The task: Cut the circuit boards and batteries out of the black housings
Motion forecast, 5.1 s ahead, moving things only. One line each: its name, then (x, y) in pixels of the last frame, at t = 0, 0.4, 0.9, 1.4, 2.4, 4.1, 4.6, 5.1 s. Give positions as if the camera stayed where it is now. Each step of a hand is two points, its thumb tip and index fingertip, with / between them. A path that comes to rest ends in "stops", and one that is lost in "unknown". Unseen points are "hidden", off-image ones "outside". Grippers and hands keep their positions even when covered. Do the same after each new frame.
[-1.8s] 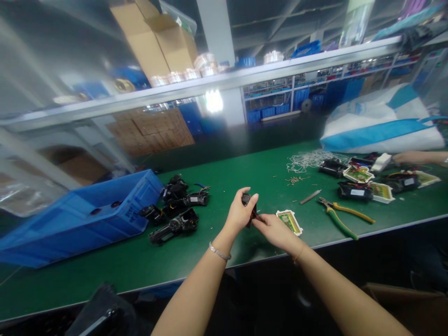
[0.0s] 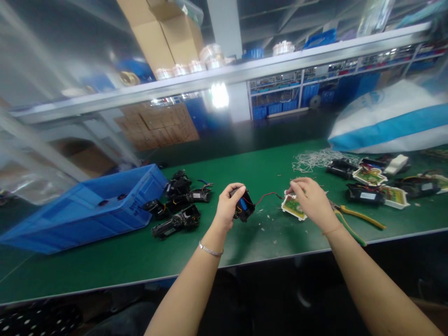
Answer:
black plastic housing: (243, 205) (252, 207) (254, 212) (258, 201) hidden (266, 218) (228, 198) (185, 187)
green circuit board in white tray with wires: (294, 207) (275, 227) (275, 227) (275, 227) (293, 267) outside hidden hidden
left hand: (244, 188)/(243, 187) (261, 199)/(257, 193) (262, 197)/(260, 199) (267, 197)/(260, 195) unknown
right hand: (294, 185)/(291, 193) (258, 223)/(259, 210) (291, 191)/(285, 202) (265, 208)/(269, 227) (337, 204)/(331, 232) outside unknown

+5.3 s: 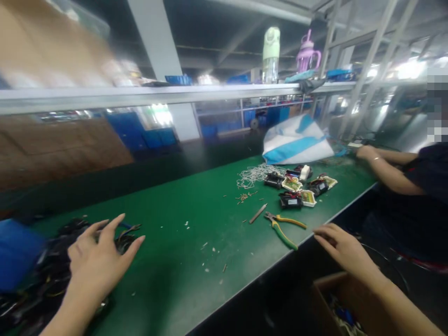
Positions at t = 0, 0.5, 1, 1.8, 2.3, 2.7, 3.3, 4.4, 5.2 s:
black plastic housing: (290, 200) (290, 200) (298, 188) (212, 252) (215, 251) (192, 240) (197, 252) (201, 258) (199, 260)
green circuit board in white tray with wires: (307, 198) hidden hidden (233, 242) (235, 248) (237, 238) (241, 249) (239, 252) (239, 252)
green and yellow cutting pliers: (283, 227) (283, 227) (283, 227) (283, 227) (283, 227) (283, 227) (283, 227) (280, 227) (226, 292)
left hand: (144, 235)/(125, 216) (248, 289)/(255, 256) (248, 322)/(254, 285) (216, 274)/(199, 237) (220, 266)/(209, 237) (190, 254)/(195, 234) (201, 272)/(203, 242) (212, 276)/(207, 246) (204, 279)/(200, 249)
right hand: (318, 237)/(312, 232) (298, 203)/(289, 187) (297, 193)/(298, 182) (218, 267)/(206, 250) (235, 262)/(232, 230) (242, 246)/(239, 213) (245, 257)/(239, 224) (279, 236)/(283, 221) (224, 271)/(212, 282)

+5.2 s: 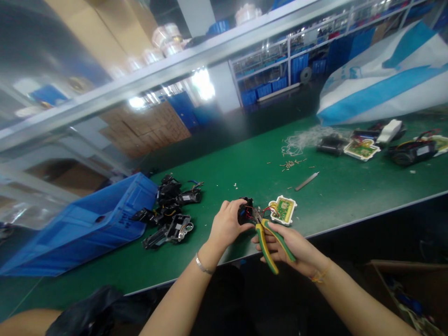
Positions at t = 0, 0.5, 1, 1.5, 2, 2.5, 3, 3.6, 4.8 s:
left hand: (251, 225)/(246, 203) (250, 225)/(247, 204) (250, 224)/(246, 203) (251, 225)/(246, 203) (251, 226)/(247, 204) (251, 226)/(247, 204) (250, 226)/(247, 204) (251, 227)/(247, 205) (256, 235)/(247, 207)

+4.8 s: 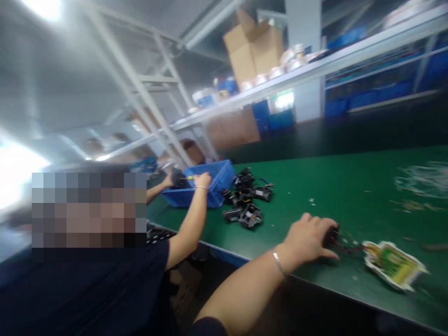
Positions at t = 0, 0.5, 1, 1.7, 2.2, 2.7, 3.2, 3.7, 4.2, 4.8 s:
black plastic housing: (330, 236) (327, 234) (323, 232) (315, 218) (304, 205) (314, 216) (312, 223) (313, 224) (314, 224) (316, 229)
green circuit board in white tray with wires: (393, 265) (385, 260) (376, 255) (429, 261) outside (443, 262) (427, 260) stops

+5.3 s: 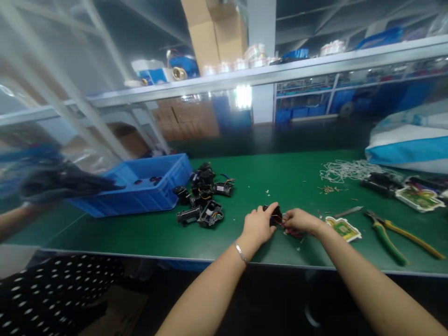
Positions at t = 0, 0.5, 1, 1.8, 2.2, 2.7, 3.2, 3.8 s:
black plastic housing: (274, 216) (274, 216) (274, 214) (271, 210) (270, 211) (270, 212) (284, 215) (288, 215)
left hand: (275, 229)/(276, 203) (275, 228)/(276, 203) (275, 226)/(275, 201) (275, 221)/(270, 198) (274, 222)/(270, 199) (273, 222)/(269, 200) (286, 227)/(284, 205) (288, 225)/(286, 206)
right hand: (285, 226)/(283, 226) (289, 226)/(285, 226) (286, 223)/(283, 223) (294, 221)/(304, 209) (291, 216)/(294, 203) (280, 230)/(285, 238) (310, 204)/(302, 216) (294, 217)/(294, 234)

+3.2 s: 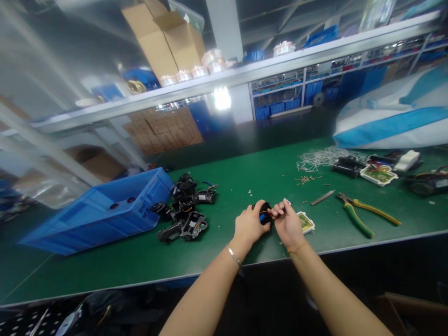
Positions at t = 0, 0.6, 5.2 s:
green circuit board in white tray with wires: (305, 222) (305, 222) outside
right hand: (283, 200)/(279, 213) (270, 216)/(273, 232) outside

